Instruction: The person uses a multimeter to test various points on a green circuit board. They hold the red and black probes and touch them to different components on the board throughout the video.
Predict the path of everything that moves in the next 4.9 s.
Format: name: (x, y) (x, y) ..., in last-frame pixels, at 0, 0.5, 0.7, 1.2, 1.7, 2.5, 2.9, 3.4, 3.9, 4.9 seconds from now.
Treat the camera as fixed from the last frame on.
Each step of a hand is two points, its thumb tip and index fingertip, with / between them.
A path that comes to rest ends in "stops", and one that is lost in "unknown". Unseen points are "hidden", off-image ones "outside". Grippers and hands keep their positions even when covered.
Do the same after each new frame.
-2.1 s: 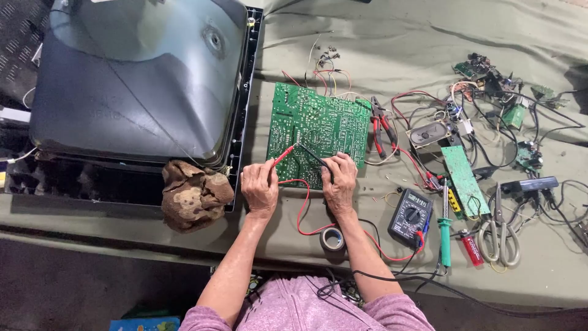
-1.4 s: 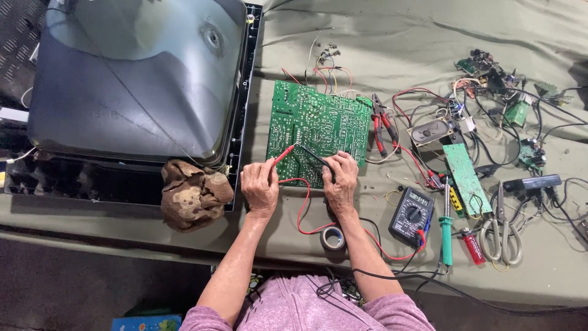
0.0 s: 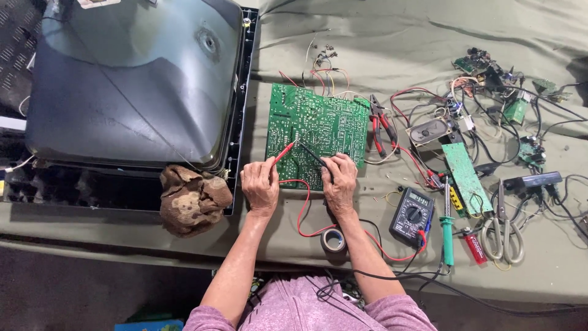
red multimeter probe: (283, 154) (281, 155) (282, 156) (281, 156) (282, 157) (284, 159) (285, 157) (284, 158) (282, 157) (267, 170)
left hand: (272, 163)/(274, 159) (271, 165)/(272, 161) (271, 166)/(273, 161) (271, 167)/(273, 163) (272, 168)/(273, 163) (273, 170)/(274, 165) (273, 167)/(275, 163) (274, 167)/(275, 162) (272, 167)/(272, 163) (262, 181)/(261, 174)

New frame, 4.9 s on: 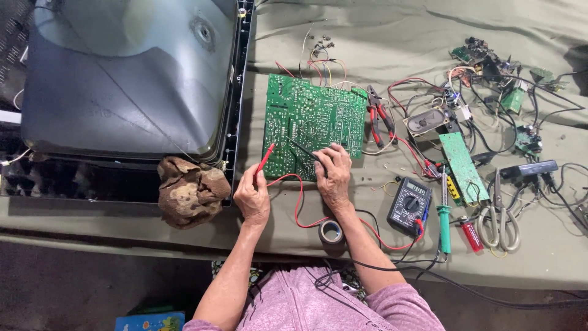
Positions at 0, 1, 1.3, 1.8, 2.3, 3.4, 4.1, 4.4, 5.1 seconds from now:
black multimeter probe: (308, 153) (295, 157) (295, 157) (295, 156) (293, 156) stops
right hand: (316, 161)/(314, 153) (304, 163)/(301, 157) (304, 164)/(301, 158) (303, 164)/(301, 157) (302, 165)/(299, 157) (302, 162)/(300, 154) stops

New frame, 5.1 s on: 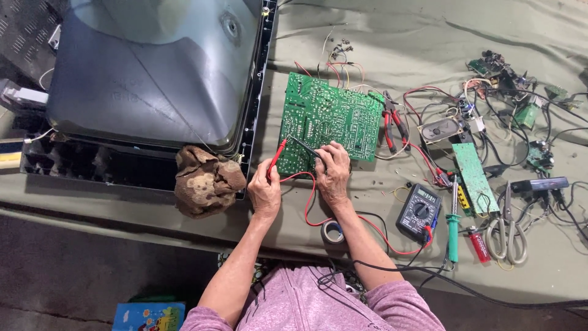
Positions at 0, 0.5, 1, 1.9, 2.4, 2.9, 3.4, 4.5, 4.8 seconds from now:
red multimeter probe: (277, 155) (277, 156) (277, 156) (276, 152) (279, 150) (284, 151) (283, 148) (282, 140) (282, 139)
black multimeter probe: (309, 149) (309, 149) (310, 149) (311, 145) (311, 144) (315, 146) (313, 143) (310, 137) (311, 136)
left hand: (274, 167)/(273, 161) (273, 168)/(274, 161) (273, 168)/(274, 162) (272, 165)/(272, 158) (274, 163)/(275, 156) (281, 161)/(280, 154) (279, 158)/(279, 152) (277, 150)/(278, 144) (277, 150)/(277, 144)

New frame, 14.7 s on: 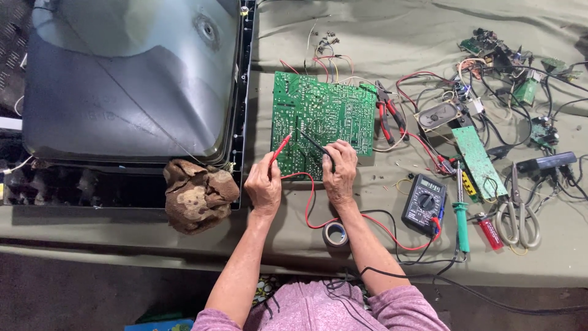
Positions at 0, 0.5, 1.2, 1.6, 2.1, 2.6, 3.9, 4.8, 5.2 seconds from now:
black multimeter probe: (316, 144) (312, 144) (313, 145) (312, 143) (311, 143) (310, 144) (311, 145) (324, 153) (318, 156)

